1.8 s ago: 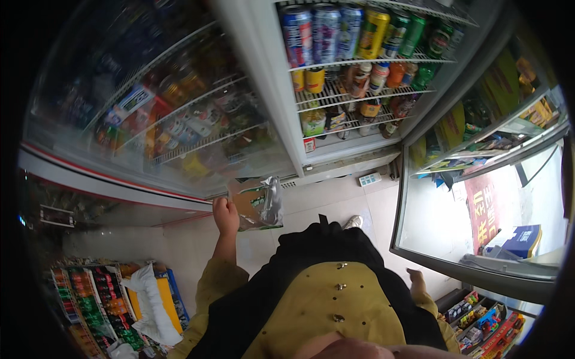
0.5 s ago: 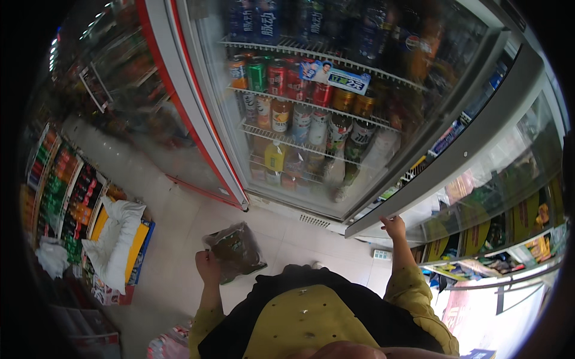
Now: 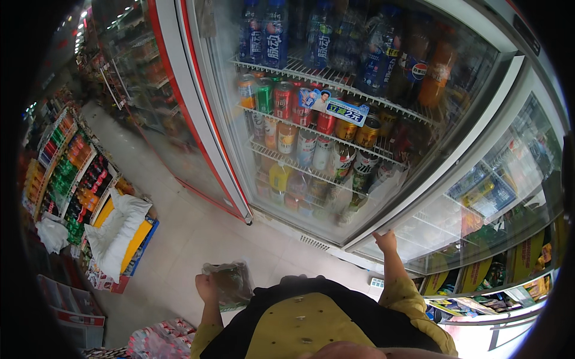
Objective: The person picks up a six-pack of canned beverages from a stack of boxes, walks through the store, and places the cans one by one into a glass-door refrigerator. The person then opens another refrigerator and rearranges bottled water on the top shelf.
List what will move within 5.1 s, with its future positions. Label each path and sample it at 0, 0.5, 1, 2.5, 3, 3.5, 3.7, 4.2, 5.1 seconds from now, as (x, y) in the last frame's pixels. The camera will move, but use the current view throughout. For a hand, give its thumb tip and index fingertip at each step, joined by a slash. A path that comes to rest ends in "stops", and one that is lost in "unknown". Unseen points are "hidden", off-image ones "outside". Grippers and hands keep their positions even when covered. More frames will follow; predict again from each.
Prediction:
clear plastic wrapper with cardboard: (228, 284) (238, 270) (240, 300) (159, 255) (159, 255) (159, 255) (159, 255) (159, 255) hidden
glass refrigerator door with sticker: (323, 126) (323, 126) (323, 126) (323, 126) (318, 129) (305, 147) (164, 154) (125, 178) (158, 61)
left hand: (211, 275)/(209, 282) (221, 280)/(219, 283) (222, 297)/(221, 300) (199, 258)/(197, 260) (242, 283)/(241, 285) (294, 292)/(286, 283) (287, 308)/(276, 291) (230, 305)/(212, 302) (280, 56)/(252, 35)
right hand: (373, 233)/(386, 232) (343, 242)/(348, 235) (349, 241)/(356, 230) (350, 243)/(357, 231) (366, 219)/(368, 213) (323, 309)/(320, 297) (331, 308)/(326, 297) (324, 285)/(319, 277) (295, 107)/(295, 96)

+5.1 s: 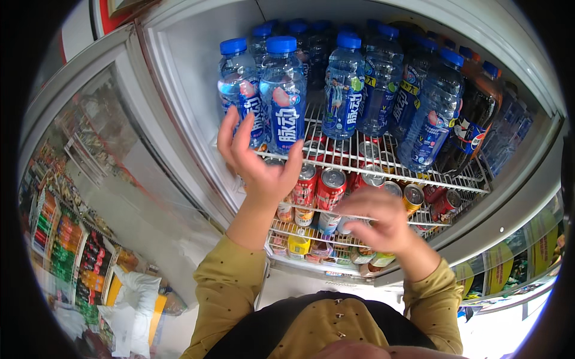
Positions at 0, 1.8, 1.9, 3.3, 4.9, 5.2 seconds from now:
blue bottle with peach label: (283, 97) hidden hidden (270, 91) stops
blue bottle with lime label: hidden hidden hidden (285, 60) (327, 111) (329, 102)
right hand: (341, 225)/(339, 210) (292, 37)/(297, 34) (289, 39)/(296, 33) (265, 48)/(262, 44) (278, 57)/(299, 47) (278, 10)/(293, 28)

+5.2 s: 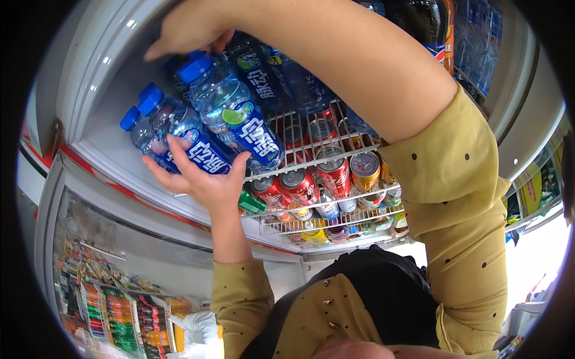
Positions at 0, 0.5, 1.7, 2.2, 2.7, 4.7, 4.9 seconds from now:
blue bottle with lime label: (234, 112) (234, 112) (236, 111) (236, 111) (235, 112) (248, 102) (249, 100)
blue bottle with lime label: (252, 72) (250, 71) hidden (184, 70) (191, 59) (210, 49) (213, 55)
left hand: (254, 150)/(169, 135) (258, 150)/(178, 134) (257, 156)/(179, 139) (257, 154)/(179, 138) (259, 155)/(178, 139) (280, 133)/(229, 113) (279, 133)/(237, 113)
right hand: (139, 65)/(174, 59) (184, 67)/(203, 53) (210, 78)/(183, 58) (211, 78)/(185, 58) (202, 133)/(197, 47) (203, 59)/(212, 48) (193, 49)/(217, 34)

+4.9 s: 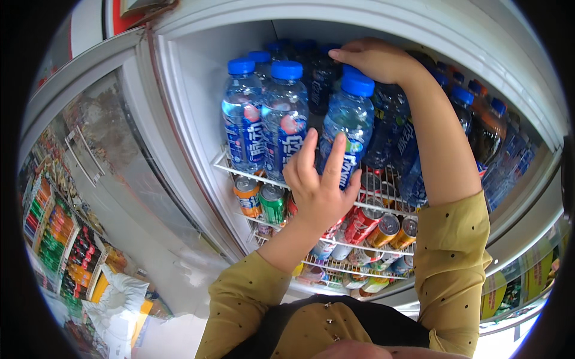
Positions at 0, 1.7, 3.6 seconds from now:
blue bottle with peach label: (286, 117) (284, 123) (299, 126)
blue bottle with lime label: (346, 76) (352, 90) (352, 90)
left hand: (351, 169)/(343, 136) (298, 112)/(282, 74) (320, 138)/(285, 92)
right hand: (326, 56)/(340, 57) (290, 53)/(291, 48) (316, 89)/(303, 84)

